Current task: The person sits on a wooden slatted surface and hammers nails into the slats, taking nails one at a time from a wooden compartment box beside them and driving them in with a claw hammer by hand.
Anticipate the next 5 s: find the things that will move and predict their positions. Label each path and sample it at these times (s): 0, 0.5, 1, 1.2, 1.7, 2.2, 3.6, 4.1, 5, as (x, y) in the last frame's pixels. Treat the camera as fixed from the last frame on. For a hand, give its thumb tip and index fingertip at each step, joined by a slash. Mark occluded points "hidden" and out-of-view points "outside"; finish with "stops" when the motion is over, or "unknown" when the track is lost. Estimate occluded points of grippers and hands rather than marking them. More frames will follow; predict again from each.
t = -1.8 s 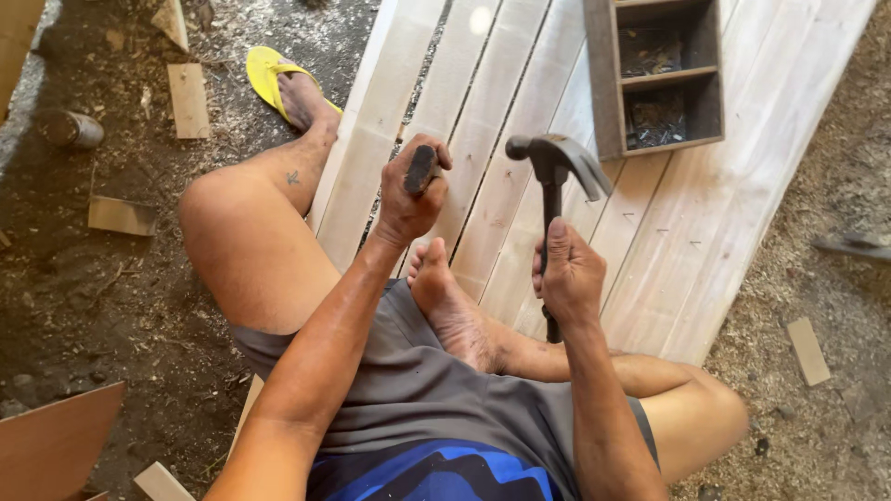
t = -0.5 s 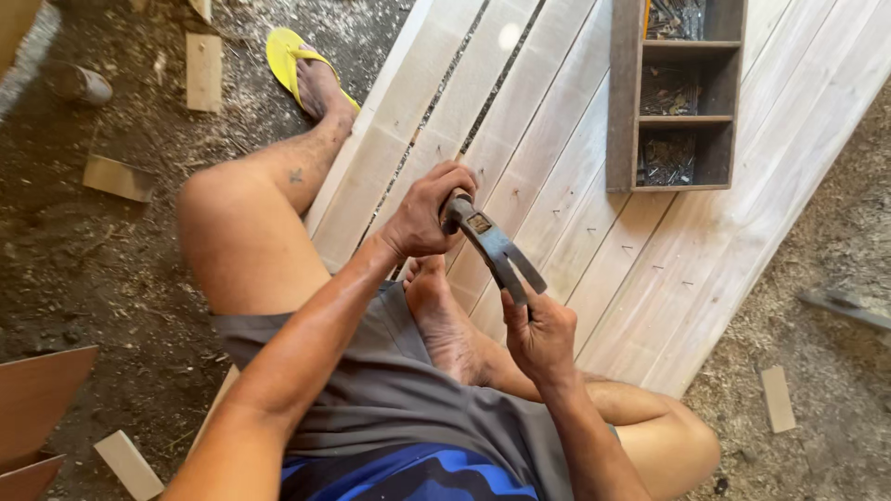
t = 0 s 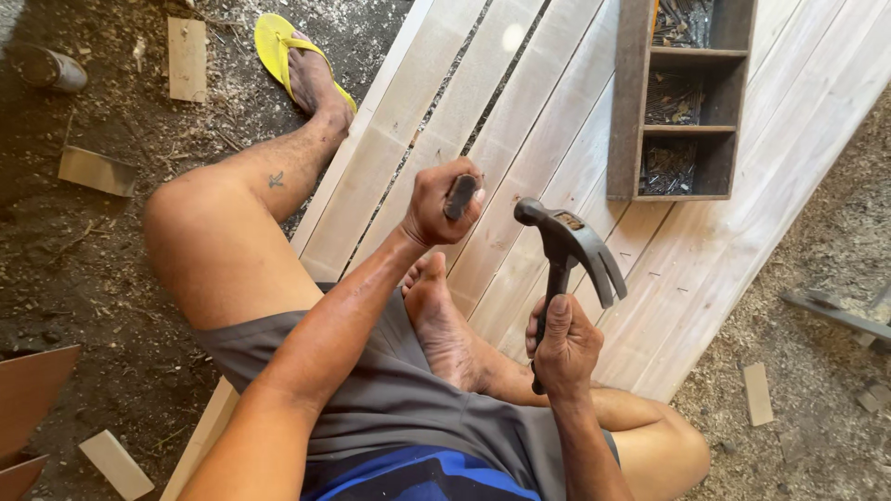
claw hammer with black handle: (560, 267) (537, 242) (554, 303) (595, 323) (745, 384) (739, 389) (835, 389) (830, 390) (872, 420)
dark wooden stick with tapered tip: (459, 198) (456, 201) (495, 237) (581, 228) (782, 290) (786, 305) (775, 315) (774, 320) (759, 303)
left hand: (480, 196)/(478, 187) (473, 195)/(471, 189) (513, 237)/(507, 224) (611, 255)/(602, 230) (773, 317)/(792, 298) (763, 323)/(798, 299) (760, 331)/(799, 313) (758, 333)/(783, 313) (752, 317)/(773, 300)
right hand: (559, 296)/(534, 316) (542, 270)/(521, 293) (556, 330)/(539, 352) (594, 351)/(573, 369) (733, 398)/(696, 405) (736, 408)/(693, 406) (827, 420)/(775, 416) (824, 424)/(781, 425) (870, 440)/(824, 430)

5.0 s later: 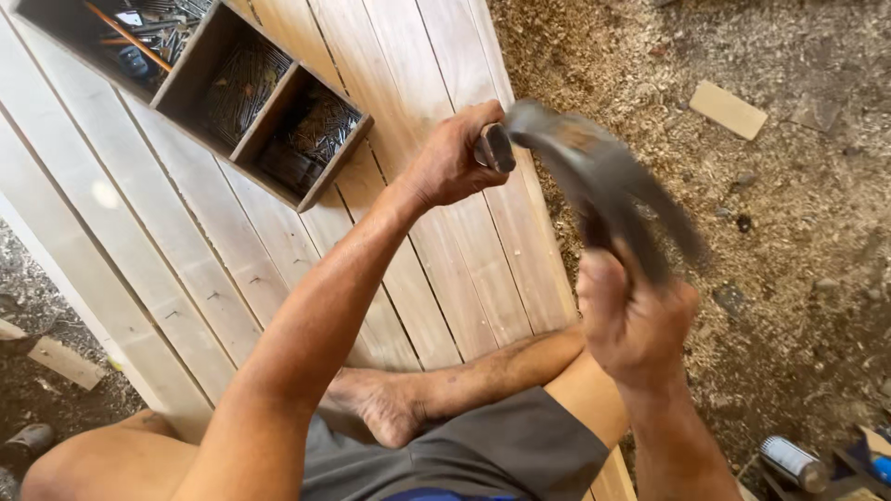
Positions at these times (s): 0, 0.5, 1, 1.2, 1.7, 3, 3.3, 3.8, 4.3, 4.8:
claw hammer with black handle: (601, 216) (590, 239) (484, 214) (521, 231) (483, 214) (480, 195) (480, 226) (478, 438) (497, 453) (204, 146)
dark wooden stick with tapered tip: (493, 147) (491, 115) (493, 114) (498, 115) (488, 100) (336, 217) (267, 257) (448, 386) (495, 427) (235, 210)
left hand: (504, 162)/(497, 134) (496, 147)/(489, 124) (495, 143)/(494, 125) (499, 147)/(497, 125) (498, 138)/(492, 112) (375, 221)/(357, 205) (320, 267)/(291, 254) (567, 417)/(505, 299) (164, 367)/(83, 387) (244, 408)/(193, 434)
right hand: (592, 255)/(583, 255) (589, 292)/(573, 294) (495, 245)/(500, 262) (510, 263)/(511, 268) (492, 244)/(505, 253) (480, 213)/(493, 235) (467, 248)/(485, 262) (418, 411)/(452, 370) (464, 430)/(481, 399) (216, 214)/(244, 209)

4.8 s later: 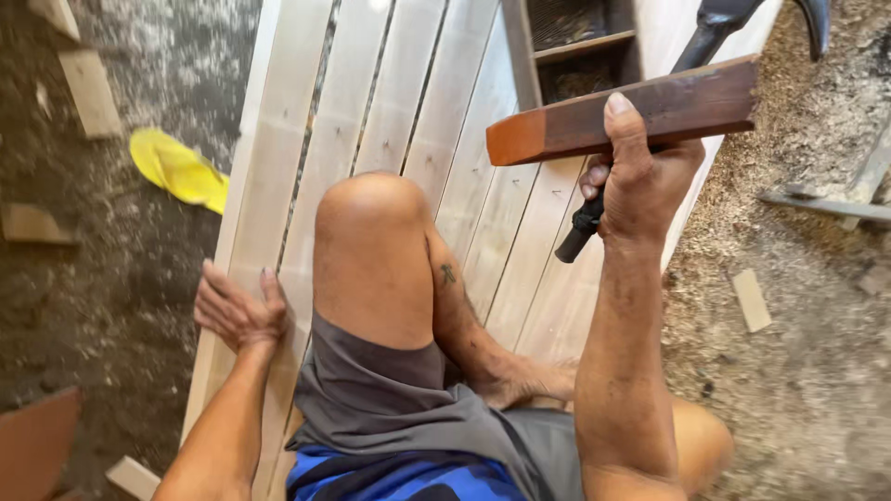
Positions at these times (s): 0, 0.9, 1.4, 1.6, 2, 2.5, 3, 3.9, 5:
claw hammer with black handle: (689, 60) (568, 210) (609, 270) (654, 284) (756, 320) (701, 329) (723, 340) (686, 361) (713, 342)
dark wooden stick with tapered tip: (622, 116) (551, 268) (593, 304) (605, 307) (562, 287) (569, 295) (582, 273) (611, 286) (609, 294)
left hand: (270, 271)/(202, 261) (268, 250)/(187, 244) (638, 325)/(607, 301) (642, 310)/(636, 295) (584, 289)/(587, 279) (590, 293)/(590, 294) (594, 277)/(603, 268) (617, 288)/(622, 277) (612, 284)/(622, 273)
right hand: (616, 107)/(615, 120) (535, 274)/(547, 271) (593, 319)/(612, 301) (639, 330)/(656, 311) (752, 346)/(728, 352) (714, 357)/(691, 361) (737, 377)/(709, 373) (706, 386)/(696, 372) (711, 363)/(700, 341)

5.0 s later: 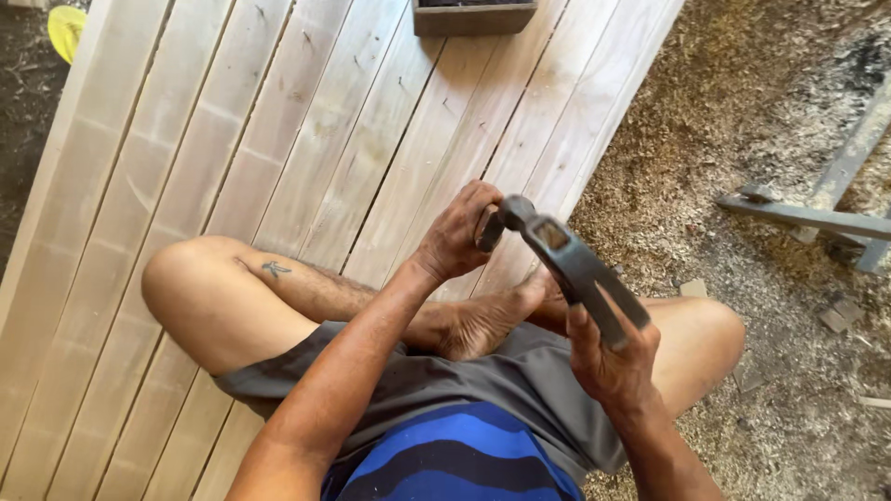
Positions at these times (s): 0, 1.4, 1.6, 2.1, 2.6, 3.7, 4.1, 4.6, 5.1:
claw hammer with black handle: (574, 278) (560, 154) (510, 152) (537, 143) (518, 149) (580, 257) (533, 216) (545, 127) (561, 139)
dark wooden stick with tapered tip: (489, 230) (492, 236) (493, 233) (495, 232) (411, 166) (476, 171) (457, 179) (430, 208) (435, 189)
left hand: (495, 221)/(502, 204) (504, 227)/(499, 220) (503, 225)/(499, 218) (505, 222)/(504, 210) (441, 166)/(441, 151) (471, 173)/(479, 151) (465, 176)/(466, 153) (449, 191)/(449, 170) (449, 181)/(450, 158)
right hand: (564, 299)/(565, 281) (548, 186)/(539, 201) (523, 172)/(529, 190) (536, 166)/(541, 188) (519, 169)/(532, 185) (545, 259)/(541, 243) (545, 245)/(542, 242) (528, 159)/(535, 179) (534, 170)/(524, 165)

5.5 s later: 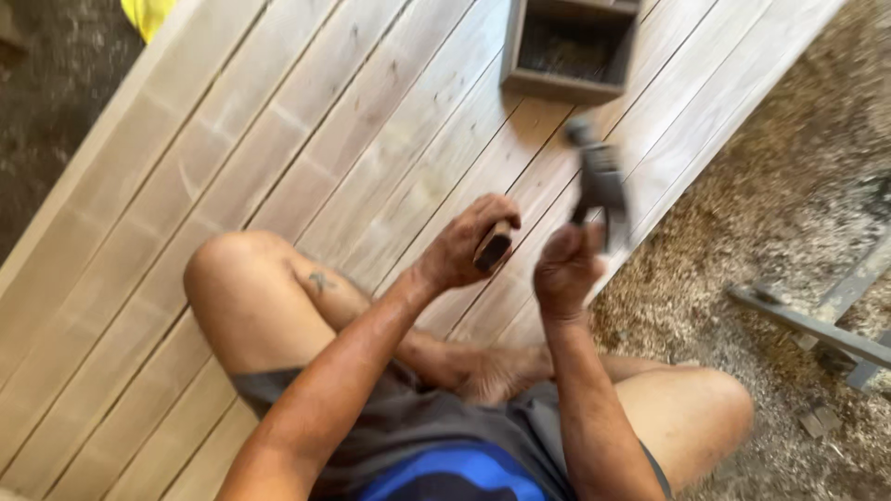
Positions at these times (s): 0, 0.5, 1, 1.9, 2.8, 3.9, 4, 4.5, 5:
claw hammer with black handle: (592, 195) (540, 218) (623, 225) (534, 289) (743, 321) (506, 154) (508, 165) (519, 189) (534, 243)
dark wooden stick with tapered tip: (493, 246) (433, 221) (446, 176) (483, 215) (484, 220) (456, 223) (408, 187) (392, 133) (437, 157)
left hand: (508, 241)/(514, 221) (467, 210)/(470, 196) (467, 183)/(473, 169) (491, 213)/(497, 195) (497, 213)/(492, 201) (470, 203)/(474, 186) (440, 183)/(443, 172) (412, 150)/(419, 134) (436, 159)/(447, 147)
right hand: (561, 223)/(566, 220) (538, 238)/(534, 273) (628, 279)/(579, 286) (537, 326)/(535, 313) (649, 331)/(595, 309) (508, 184)/(522, 221) (507, 189)/(520, 224) (524, 221)/(524, 268) (519, 296)/(515, 303)

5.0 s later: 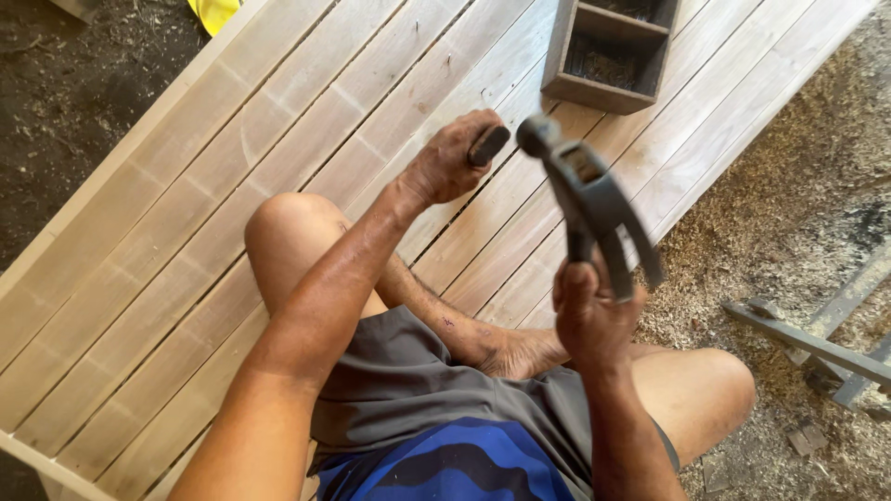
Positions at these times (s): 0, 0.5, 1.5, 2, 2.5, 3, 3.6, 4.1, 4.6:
claw hammer with black handle: (582, 216) (571, 234) (505, 203) (506, 201) (514, 132) (521, 126) (477, 154) (488, 131) (505, 138)
dark wooden stick with tapered tip: (486, 145) (482, 151) (462, 139) (463, 147) (464, 154) (469, 156) (444, 177) (480, 147) outside
left hand: (484, 147)/(497, 136) (484, 157)/(498, 139) (467, 156)/(480, 133) (465, 162)/(480, 137) (470, 161)/(483, 131) (476, 162)/(484, 137) (460, 170)/(465, 155) (478, 166)/(486, 139) outside
right hand: (570, 257)/(555, 273) (553, 261)/(544, 254) (520, 232)/(524, 243) (525, 229)/(528, 252) (537, 160)/(538, 176) (524, 153)/(524, 186) (482, 171)/(493, 195) (493, 158)/(496, 183) (505, 155)/(512, 191)

